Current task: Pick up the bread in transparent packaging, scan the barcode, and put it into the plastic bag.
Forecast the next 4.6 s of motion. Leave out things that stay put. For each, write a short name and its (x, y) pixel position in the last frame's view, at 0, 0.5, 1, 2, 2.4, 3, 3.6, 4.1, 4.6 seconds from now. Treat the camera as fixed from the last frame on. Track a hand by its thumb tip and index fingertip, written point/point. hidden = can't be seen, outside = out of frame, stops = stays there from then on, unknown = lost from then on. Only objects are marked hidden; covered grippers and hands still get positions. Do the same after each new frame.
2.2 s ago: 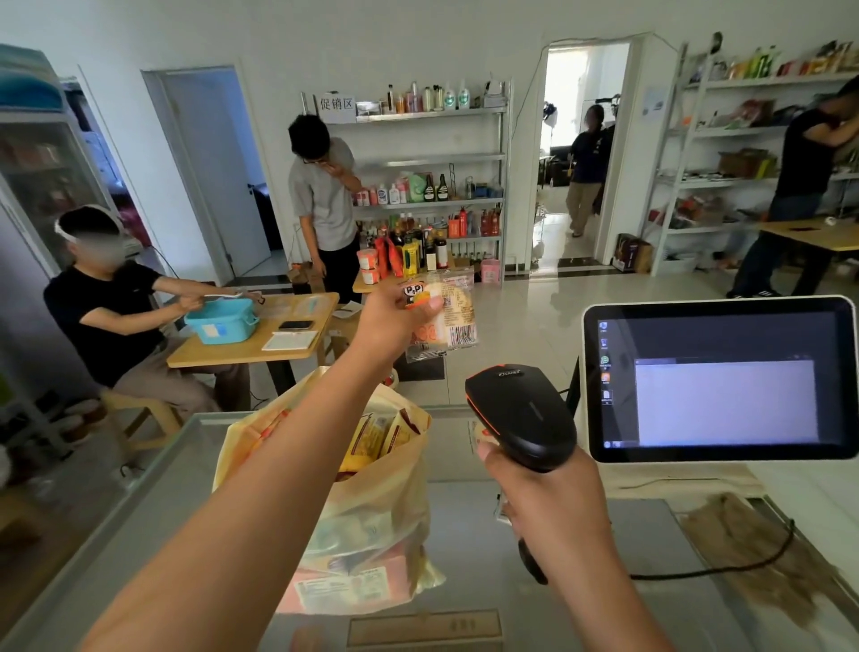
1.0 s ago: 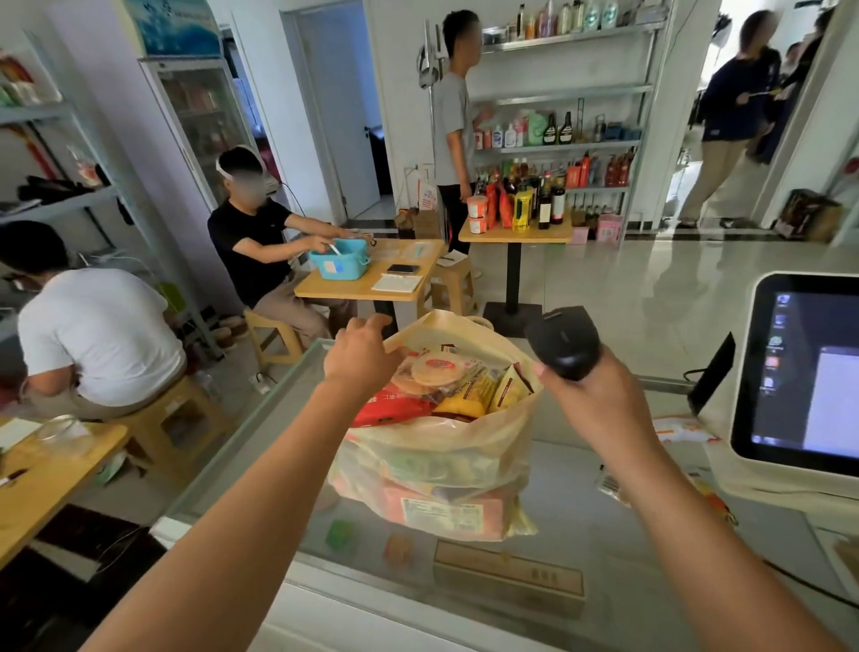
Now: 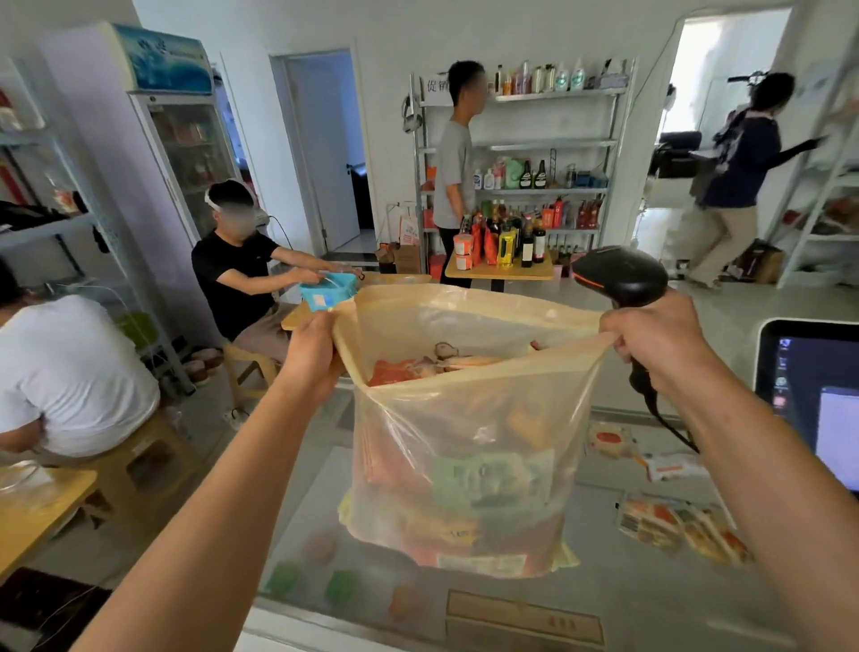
black barcode scanner: (623, 282) (641, 333) (607, 355) (598, 384) (689, 417) (648, 398) (556, 387) (653, 358) (636, 297)
yellowish plastic bag: (463, 430) (480, 439) (485, 448) (489, 462) (493, 457) (490, 445) (490, 460) (490, 462) (466, 446)
left hand: (336, 314)/(352, 309) (350, 358)/(350, 367) (422, 402)/(433, 388) (566, 447)/(556, 431) (564, 450)/(563, 442) (531, 489)/(536, 499) (530, 452)/(519, 475) (377, 345)/(385, 349) (340, 310)/(356, 313)
right hand: (600, 328)/(601, 304) (619, 376)/(621, 362) (592, 395)/(593, 371) (580, 423)/(584, 398) (649, 443)/(655, 446) (615, 411)/(627, 408) (551, 426)/(556, 404) (615, 404)/(619, 397) (599, 335)/(600, 317)

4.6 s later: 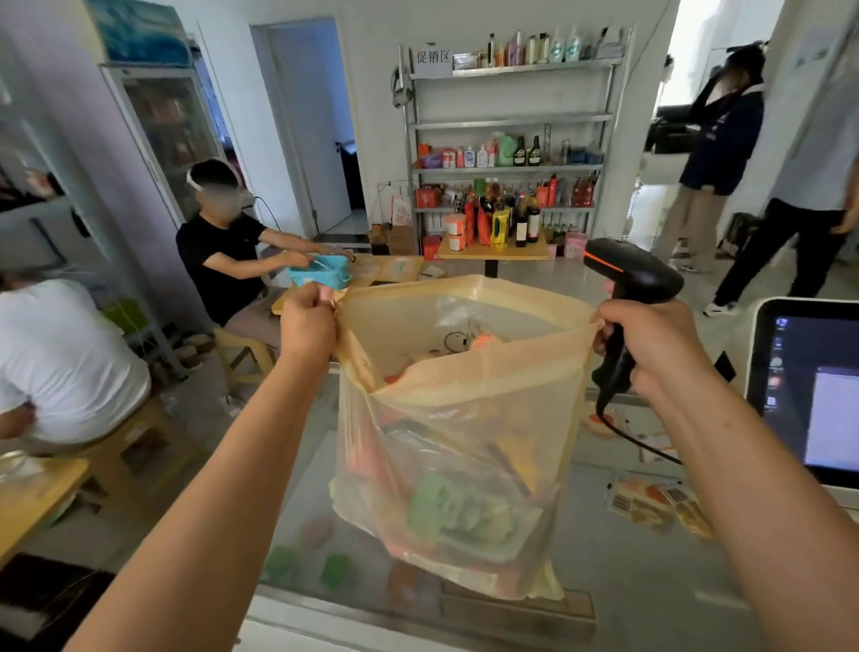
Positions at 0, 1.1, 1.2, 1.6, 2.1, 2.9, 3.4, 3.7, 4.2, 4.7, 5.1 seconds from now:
black barcode scanner: (631, 278) (563, 355) (568, 360) (572, 369) (551, 365) (593, 400) (554, 383) (601, 364) (612, 380) (631, 387) (793, 421)
yellowish plastic bag: (456, 433) (472, 435) (471, 436) (475, 437) (474, 436) (470, 465) (476, 463) (480, 456) (481, 461) (486, 460) (505, 457)
left hand: (324, 296)/(341, 299) (498, 404)/(497, 378) (500, 400)/(497, 374) (513, 392)/(504, 369) (508, 425)/(509, 391) (523, 416)/(523, 404) (531, 428)/(525, 400) (519, 429)/(516, 398) (531, 404)/(527, 383) (541, 378)/(545, 366) (680, 404)/(686, 396)
right hand: (592, 319)/(593, 300) (539, 380)/(548, 369) (540, 377)/(554, 363) (548, 383)/(560, 366) (526, 378)/(543, 366) (560, 413)/(576, 402) (531, 408)/(542, 400) (579, 408)/(583, 386) (578, 397)/(591, 389) (593, 397)/(606, 389) (737, 432)/(739, 438)

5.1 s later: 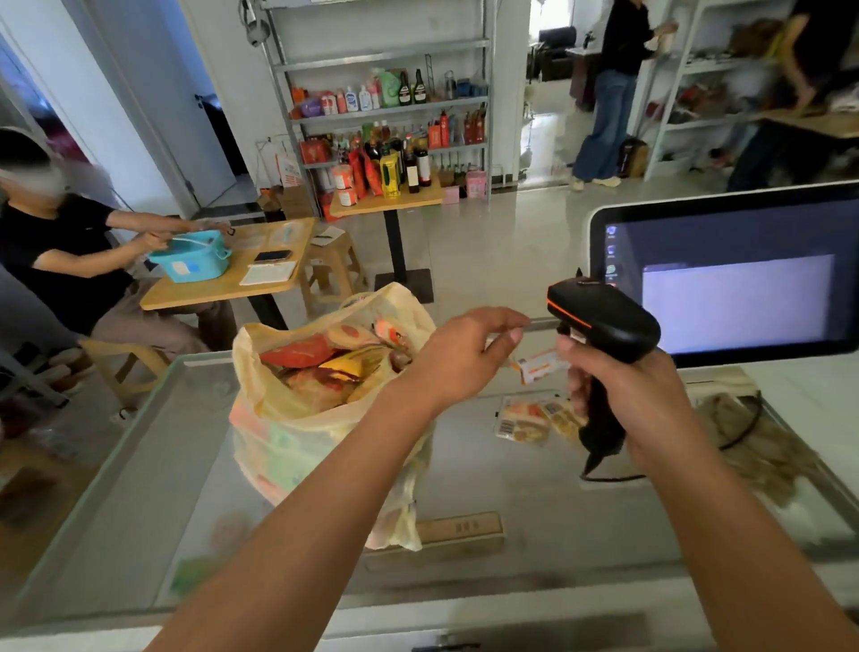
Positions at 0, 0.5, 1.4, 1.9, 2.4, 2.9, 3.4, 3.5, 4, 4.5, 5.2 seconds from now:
black barcode scanner: (603, 327) (632, 450) (632, 371) (592, 276) (524, 321) (528, 318) (497, 339) (494, 341) (507, 341) (649, 359) (676, 424)
round bread in clear wrapper: (523, 421) (532, 420) (556, 344) (472, 261) (448, 239) (450, 241) (362, 323) (361, 359) (367, 357) (358, 357) (358, 357)
round bread in clear wrapper: (565, 421) (565, 421) (565, 421) (565, 421) (565, 421) (565, 421) (565, 421) (565, 421) (565, 421) (565, 421) (581, 469)
left hand: (517, 329)/(526, 320) (520, 426)/(501, 405) (551, 351)/(548, 352) (467, 271)/(452, 265) (444, 244)/(433, 234) (445, 249)/(435, 240) (346, 326)/(359, 304) (331, 363)/(368, 349) (330, 345)/(381, 334) (535, 359)/(573, 354) (594, 473)/(588, 435)
right hand: (559, 347)/(564, 352) (599, 463)/(601, 476) (588, 384)/(599, 379) (543, 301)/(556, 293) (484, 349)/(500, 354) (487, 346)/(509, 362) (456, 363)/(470, 366) (453, 367)/(467, 369) (468, 365)/(484, 374) (599, 371)/(613, 386) (642, 431)/(650, 446)

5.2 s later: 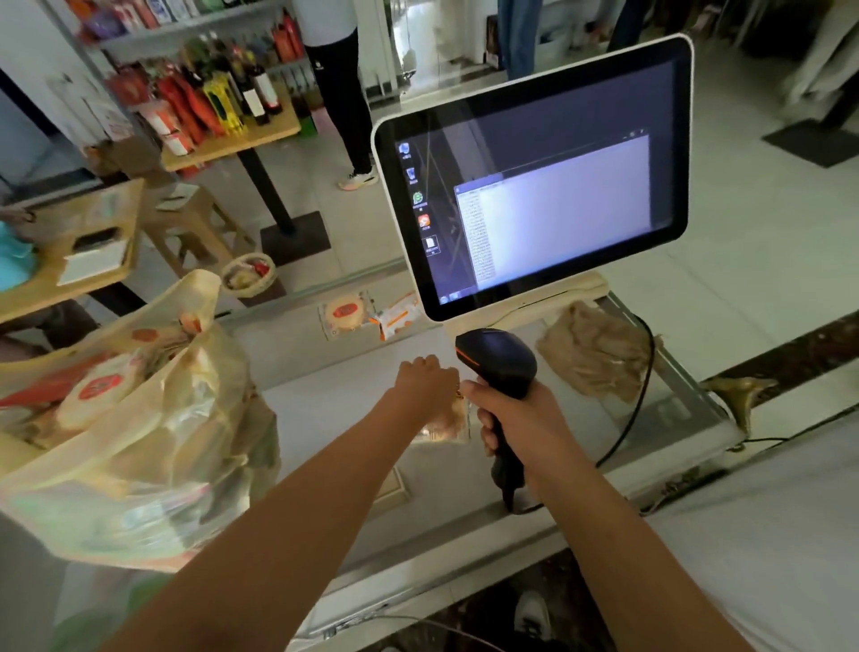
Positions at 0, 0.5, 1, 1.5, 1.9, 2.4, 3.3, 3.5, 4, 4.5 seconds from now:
black barcode scanner: (497, 368) (344, 279) (166, 292) (179, 298) (203, 304) (197, 313) (69, 312) (82, 265) outside (99, 223)
yellowish plastic bag: (141, 430) (141, 430) (141, 430) (141, 430) (141, 430) (141, 430) (73, 495) (25, 488) outside outside
round bread in clear wrapper: (443, 419) (205, 282) outside outside outside (93, 390) hidden hidden (47, 607) (47, 607)
left hand: (458, 418)/(451, 378) (279, 255)/(259, 250) (37, 163)/(35, 160) (32, 168)/(26, 161) (34, 235)/(35, 217) (80, 377)/(104, 372) (56, 343)/(49, 320) outside outside outside
right hand: (465, 385)/(474, 399) (279, 323)/(314, 313) (139, 352)/(150, 380) (149, 358)/(179, 382) (154, 365)/(187, 354) (157, 360)/(189, 363) (110, 370)/(77, 350) (120, 332)/(93, 298) outside (134, 291)/(114, 253)

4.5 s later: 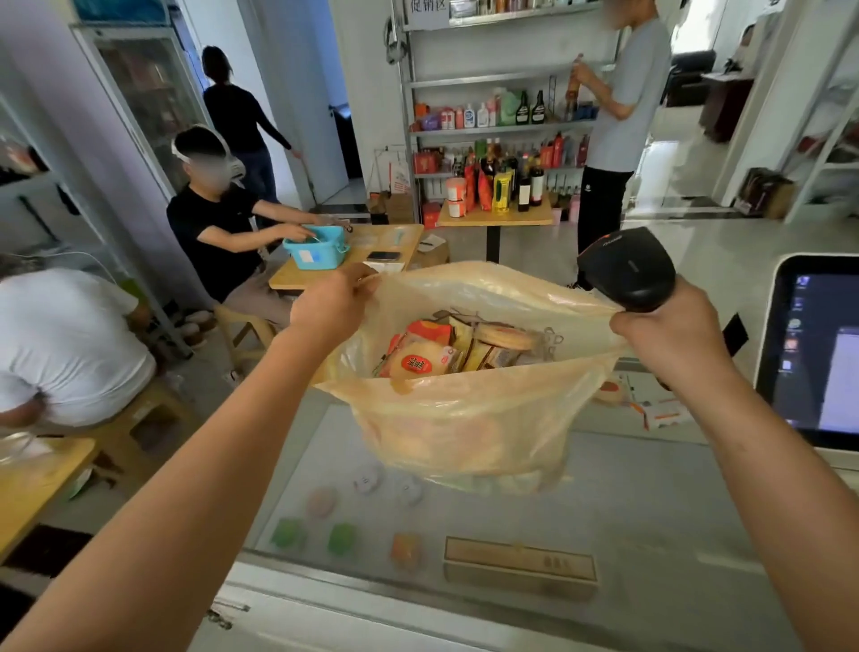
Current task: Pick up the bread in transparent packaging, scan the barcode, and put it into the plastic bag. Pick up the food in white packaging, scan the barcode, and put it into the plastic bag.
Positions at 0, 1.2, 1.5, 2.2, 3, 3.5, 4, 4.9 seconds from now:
black barcode scanner: (627, 272) (486, 380) (534, 353) (592, 338) (541, 367) (540, 367) (540, 358) (585, 314)
yellowish plastic bag: (467, 379) (479, 412) (476, 403) (474, 401) (477, 405) (477, 408) (469, 405) (486, 406)
round bread in clear wrapper: (449, 369) (449, 369) (449, 369) (449, 369) (449, 369) (335, 482) (325, 287) (415, 318)
round bread in clear wrapper: (419, 360) (419, 360) (419, 360) (419, 360) (414, 538) (374, 462) (315, 298) (525, 379)
left hand: (369, 283)/(368, 269) (471, 353)/(476, 351) (427, 318)/(429, 309) (351, 343)/(372, 367) (439, 516)/(410, 478) (375, 479)/(355, 452) (338, 320)/(322, 293) (523, 326)/(528, 316)
right hand: (616, 319)/(619, 292) (470, 397)/(492, 363) (530, 391)/(535, 365) (577, 382)/(582, 353) (535, 410)/(543, 374) (533, 409)/(538, 375) (528, 390)/(541, 363) (580, 348)/(586, 331)

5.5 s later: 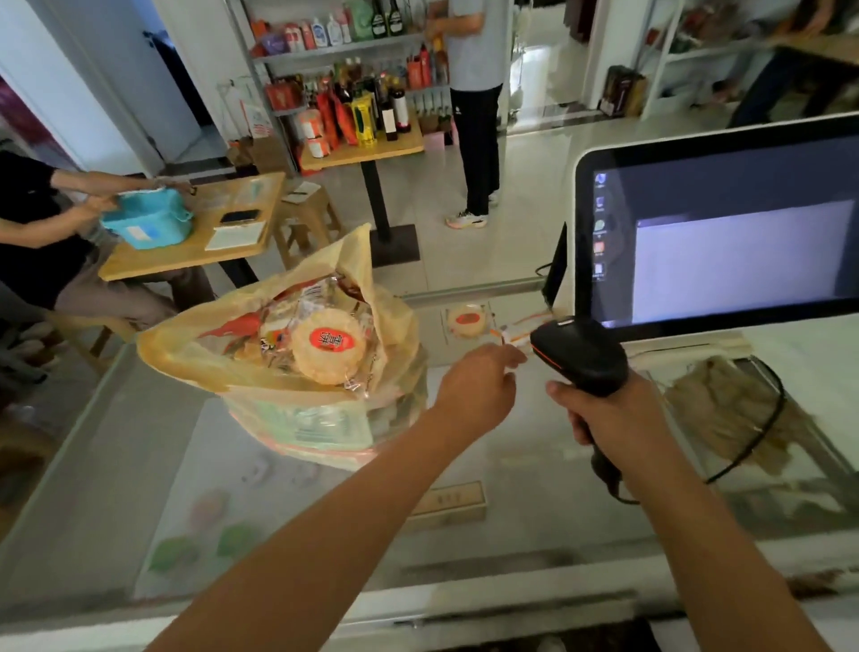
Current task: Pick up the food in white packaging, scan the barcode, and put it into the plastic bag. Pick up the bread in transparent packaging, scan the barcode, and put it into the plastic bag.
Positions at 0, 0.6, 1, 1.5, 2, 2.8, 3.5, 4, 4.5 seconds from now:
black barcode scanner: (581, 359) (595, 419) (602, 452) (593, 522) (563, 543) (452, 503) (441, 460) (543, 355) (550, 383)
white and orange snack packet: (523, 331) (536, 334) (525, 328) (518, 323) (499, 318) (309, 295) (250, 313) stops
left hand: (504, 373)/(520, 357) (532, 357)/(518, 332) (542, 310)/(539, 320) (529, 302)/(522, 313) (510, 297)/(500, 300) (316, 311)/(296, 262) (333, 302)/(337, 265) (491, 312)/(504, 301) (470, 361)/(463, 324)
right hand: (552, 385)/(567, 397) (573, 449)/(592, 455) (559, 479)/(585, 478) (529, 553)/(562, 561) (521, 585)/(548, 613) (403, 544)/(434, 551) (394, 496)/(421, 494) (494, 382)/(515, 396) (528, 417)/(534, 410)

